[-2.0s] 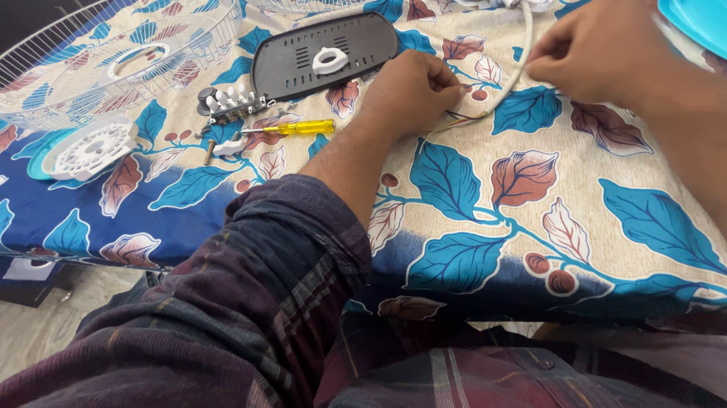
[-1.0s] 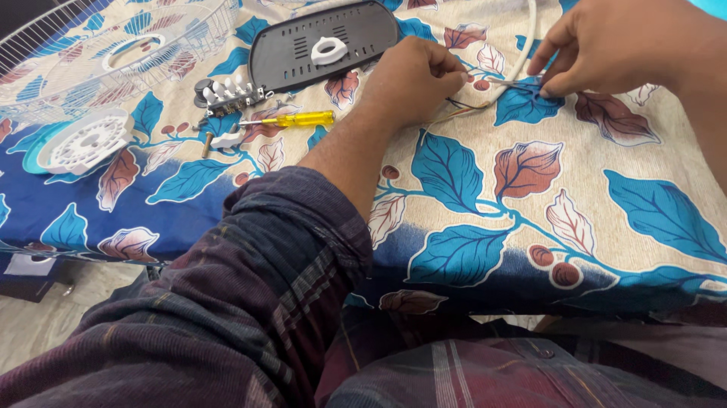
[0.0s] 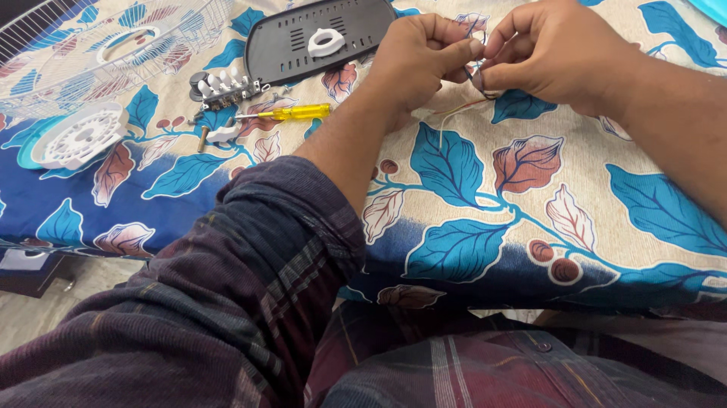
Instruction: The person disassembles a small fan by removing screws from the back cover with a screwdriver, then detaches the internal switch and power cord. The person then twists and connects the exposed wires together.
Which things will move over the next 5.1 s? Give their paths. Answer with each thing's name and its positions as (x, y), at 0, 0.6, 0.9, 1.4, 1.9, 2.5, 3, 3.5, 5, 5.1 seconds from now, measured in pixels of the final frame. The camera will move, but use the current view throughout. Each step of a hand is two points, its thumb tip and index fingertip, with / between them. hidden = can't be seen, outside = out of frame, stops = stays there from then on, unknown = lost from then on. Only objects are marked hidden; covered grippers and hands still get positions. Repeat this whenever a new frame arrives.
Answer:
small blue-handled scissors: (479, 66) (515, 34) (504, 41) (490, 53) (488, 54) (486, 52) (486, 52) (487, 53) (495, 53) (495, 51)
left hand: (479, 46)/(470, 45) (463, 35)/(468, 30) (458, 42)/(455, 45) (465, 43)/(455, 44) (467, 44)/(458, 42) (468, 29)/(465, 39) (469, 33)/(465, 38) (470, 35)/(466, 39) (470, 34)/(470, 42) (470, 33)/(472, 41)
right hand: (482, 82)/(487, 62) (506, 46)/(497, 39) (503, 56)/(492, 59) (484, 73)/(488, 83) (484, 76)/(490, 91) (482, 75)/(486, 89) (481, 79)/(492, 93) (484, 86)/(494, 95) (500, 87)/(489, 78) (500, 87)/(491, 78)

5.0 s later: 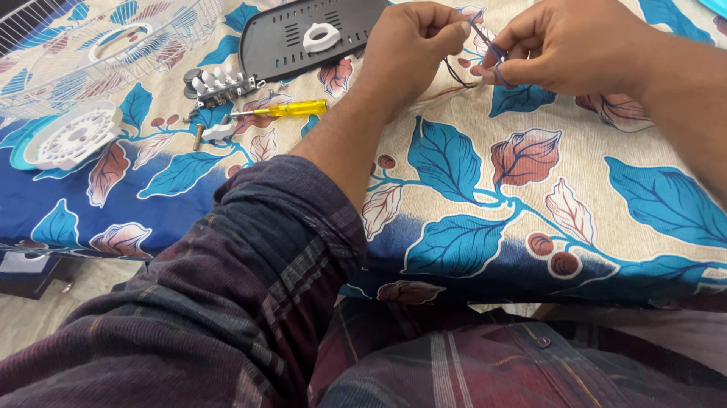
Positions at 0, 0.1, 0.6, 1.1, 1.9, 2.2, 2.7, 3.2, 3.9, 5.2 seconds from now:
right hand: (496, 80)/(485, 71) (497, 80)/(487, 71) (505, 73)/(490, 67) (493, 82)/(491, 77) (480, 84)/(509, 92) (482, 81)/(511, 93) (478, 78)/(509, 92) (476, 79)/(512, 93) (482, 76)/(506, 89) (475, 75)/(503, 90)

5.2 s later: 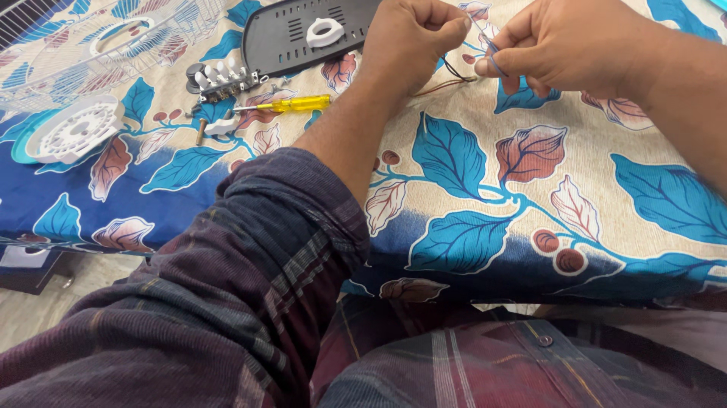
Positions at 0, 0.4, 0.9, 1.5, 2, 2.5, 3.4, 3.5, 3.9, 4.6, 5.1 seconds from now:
left hand: (466, 22)/(462, 32) (463, 22)/(460, 36) (456, 22)/(447, 47) (465, 25)/(461, 31) (469, 23)/(459, 43) (465, 27)/(456, 47) (465, 26)/(460, 36) (466, 24)/(461, 31) (470, 25)/(465, 28) (464, 21)/(452, 42) (471, 20)/(459, 38)
right hand: (476, 72)/(503, 88) (479, 73)/(503, 86) (494, 70)/(507, 70) (478, 75)/(500, 85) (481, 77)/(500, 82) (476, 73)/(502, 74) (475, 68)/(491, 90) (476, 71)/(492, 92) stops

